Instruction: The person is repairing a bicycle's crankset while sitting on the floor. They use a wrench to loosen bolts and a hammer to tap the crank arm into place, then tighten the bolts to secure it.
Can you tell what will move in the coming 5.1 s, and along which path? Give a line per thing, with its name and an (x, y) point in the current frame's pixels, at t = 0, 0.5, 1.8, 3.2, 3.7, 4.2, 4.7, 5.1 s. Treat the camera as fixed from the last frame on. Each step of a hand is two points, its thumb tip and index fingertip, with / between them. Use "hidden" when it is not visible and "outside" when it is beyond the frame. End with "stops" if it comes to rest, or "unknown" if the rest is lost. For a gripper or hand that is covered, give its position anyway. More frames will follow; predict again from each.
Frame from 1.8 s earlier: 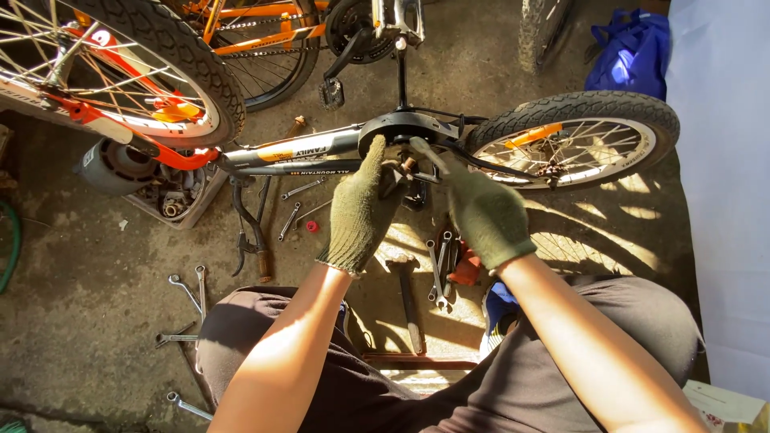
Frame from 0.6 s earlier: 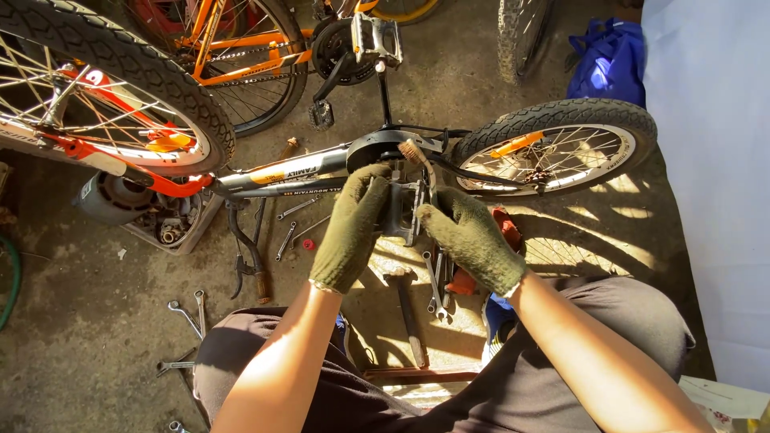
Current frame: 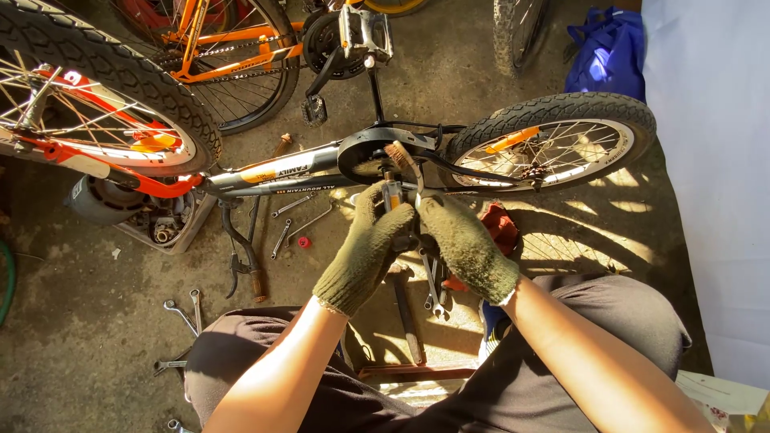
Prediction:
black and silver bicycle pedal: (396, 213) (383, 221) (388, 212) (369, 209) (374, 204) (368, 212) (390, 217) (352, 204)
small wire brush: (414, 173) (424, 170) (423, 168) (428, 176) (428, 179) (433, 177) (418, 189) (443, 170)
left hand: (415, 206)/(394, 184) (389, 220)/(402, 198) (406, 227)/(388, 181) (379, 227)/(372, 172) (384, 221)/(379, 176) (358, 184)/(391, 185) (398, 225)/(399, 184) (363, 218)/(366, 162)
right hand: (420, 219)/(409, 220) (438, 193)/(437, 181) (438, 190)/(435, 182) (449, 195)/(446, 184) (444, 201)/(443, 181) (451, 207)/(447, 177) (447, 207)/(441, 188) (455, 198)/(458, 176)

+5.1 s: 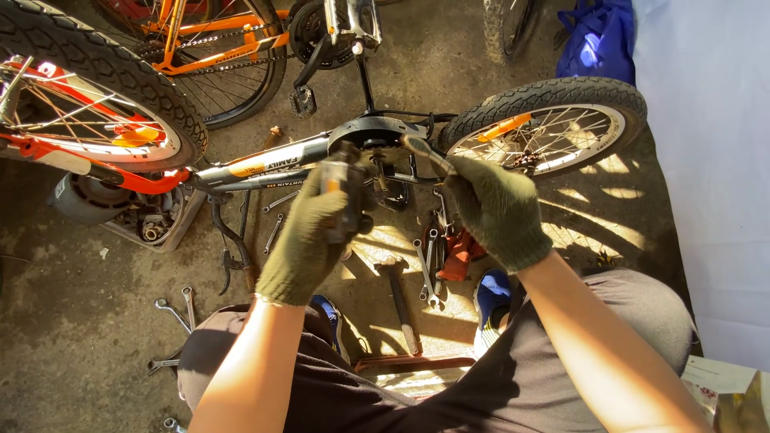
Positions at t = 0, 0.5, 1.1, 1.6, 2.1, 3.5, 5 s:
black and silver bicycle pedal: (342, 195) (358, 201) (386, 207) (366, 185) (393, 215) (396, 214) (453, 186)
small wire brush: (436, 159) (433, 163) (418, 178) (438, 214) (456, 245) (459, 255) (459, 255)
left hand: (353, 209)/(356, 152) (371, 212)/(373, 159) (398, 214)/(389, 173) (385, 199)/(370, 155) (415, 210)/(396, 193) (393, 180)/(375, 188) (384, 142)/(399, 164)
right hand: (448, 187)/(451, 164) (442, 194)/(446, 174) (448, 187)/(441, 160) (444, 226)/(452, 226) (448, 267)/(457, 266) (382, 230)/(393, 222) (446, 192)/(451, 184)

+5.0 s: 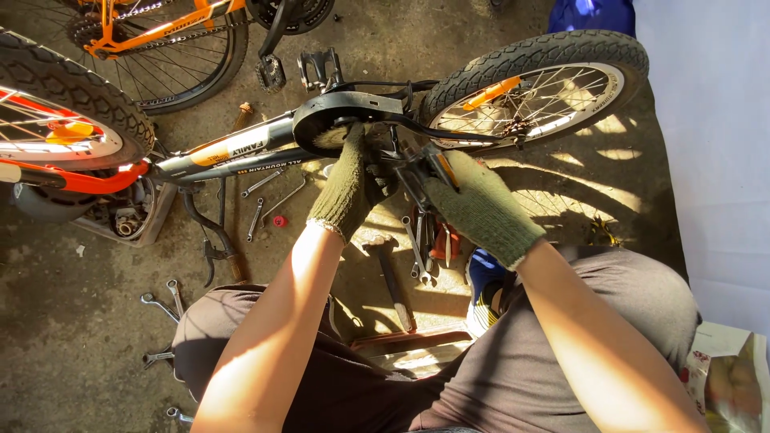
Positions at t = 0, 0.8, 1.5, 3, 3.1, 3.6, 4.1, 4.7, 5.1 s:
black and silver bicycle pedal: (430, 174) (407, 165) (383, 163) (364, 163) (363, 164) (361, 155) (361, 155) (375, 158) (386, 158)
left hand: (354, 128)/(373, 151) (371, 138)/(371, 129) (377, 153)/(361, 118) (324, 125)/(331, 162) (347, 148)/(340, 155) (354, 149)/(340, 131) (369, 156)/(340, 138) (404, 190)/(359, 140) (359, 150)/(358, 142)
right hand: (422, 182)/(428, 172) (401, 177)/(415, 168) (385, 151)/(379, 151) (385, 173)/(371, 173) (356, 218)/(365, 180) (382, 168)/(385, 150) (353, 185)/(363, 123) (381, 189)/(369, 113) (384, 174)/(385, 117)

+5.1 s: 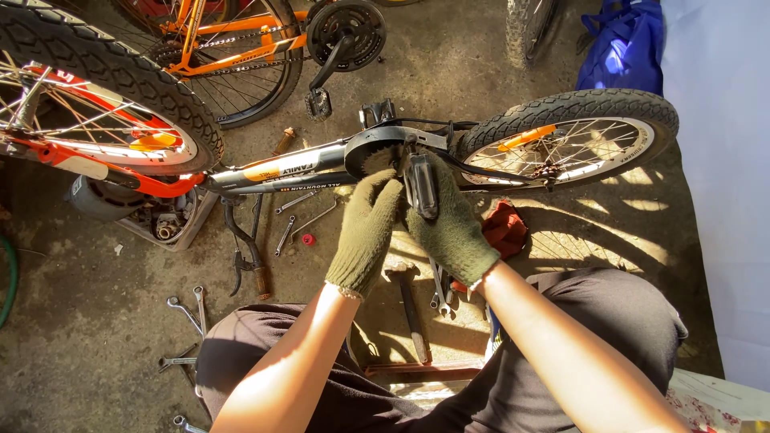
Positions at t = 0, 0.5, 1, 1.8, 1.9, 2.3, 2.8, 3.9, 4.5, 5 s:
black and silver bicycle pedal: (421, 185) (422, 185) (418, 183) (393, 185) (393, 183) (408, 174) (424, 177) (397, 182) stops
left hand: (404, 177)/(399, 169) (404, 164)/(409, 184) (402, 168)/(400, 173) (401, 164)/(399, 193) (390, 160)/(381, 202) (376, 149)/(377, 152) (378, 171)/(389, 175) (377, 156)/(375, 161) (398, 179)/(404, 166) (406, 169)/(410, 183)
right hand: (418, 200)/(424, 148) (401, 198)/(415, 159) (392, 184)/(416, 167) (405, 199)/(399, 143) (406, 200)/(397, 147) (400, 175)/(406, 140) (398, 193)/(395, 168) (423, 173)/(406, 188) (402, 175)/(403, 189) (410, 184)/(416, 154)

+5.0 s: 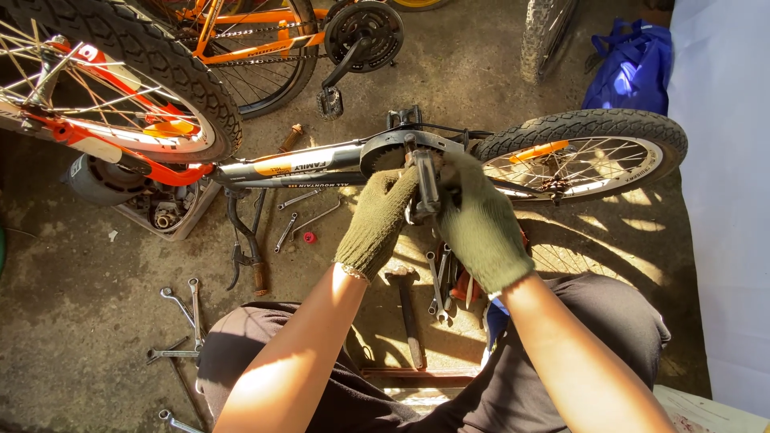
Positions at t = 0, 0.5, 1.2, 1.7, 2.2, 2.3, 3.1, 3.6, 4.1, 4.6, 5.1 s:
left hand: (430, 169)/(431, 183) (412, 163)/(403, 187) (415, 161)/(408, 155) (421, 169)/(448, 177) (417, 165)/(403, 158) (437, 164)/(411, 152) (413, 145)/(412, 161) (423, 155)/(428, 151) (440, 165)/(429, 149) (425, 152)/(431, 148) (413, 162)/(427, 169)
right hand: (431, 184)/(440, 155) (419, 226)/(425, 157) (424, 201)/(448, 143) (418, 198)/(435, 167) (411, 217)/(451, 147) (410, 216)/(463, 139) (410, 196)/(432, 140) (404, 209)/(425, 146) (403, 203)/(416, 148) (417, 200)/(413, 145) (414, 230)/(416, 165)

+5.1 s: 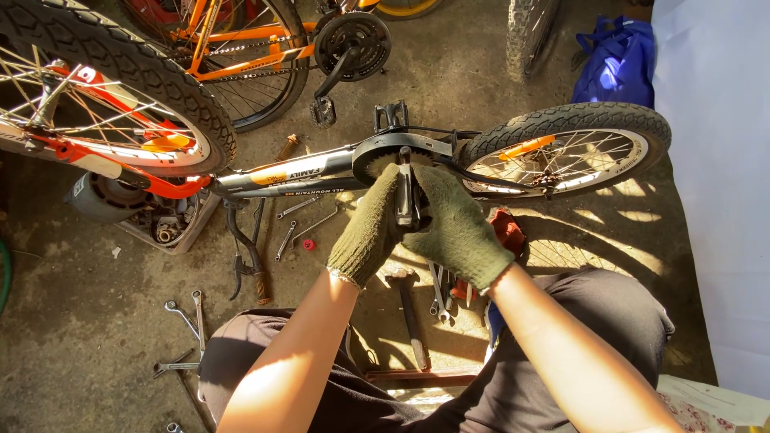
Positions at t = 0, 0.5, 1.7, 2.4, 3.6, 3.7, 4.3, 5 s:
black and silver bicycle pedal: (407, 195) (421, 186) (418, 199) (416, 199) (406, 200) (405, 201) (408, 200) (402, 197)
left hand: (393, 168)/(410, 175) (390, 171)/(386, 153) (417, 168)/(410, 145) (397, 164)/(411, 151) (396, 165)/(408, 148) (394, 167)/(407, 147) (401, 160)/(414, 151) (394, 178)/(405, 170)
right hand: (398, 233)/(394, 170) (390, 199)/(412, 175) (395, 186)/(416, 186) (412, 190)/(426, 194) (411, 243)/(401, 197) (411, 247)/(401, 198) (415, 178)/(420, 196) (415, 192)/(395, 183)

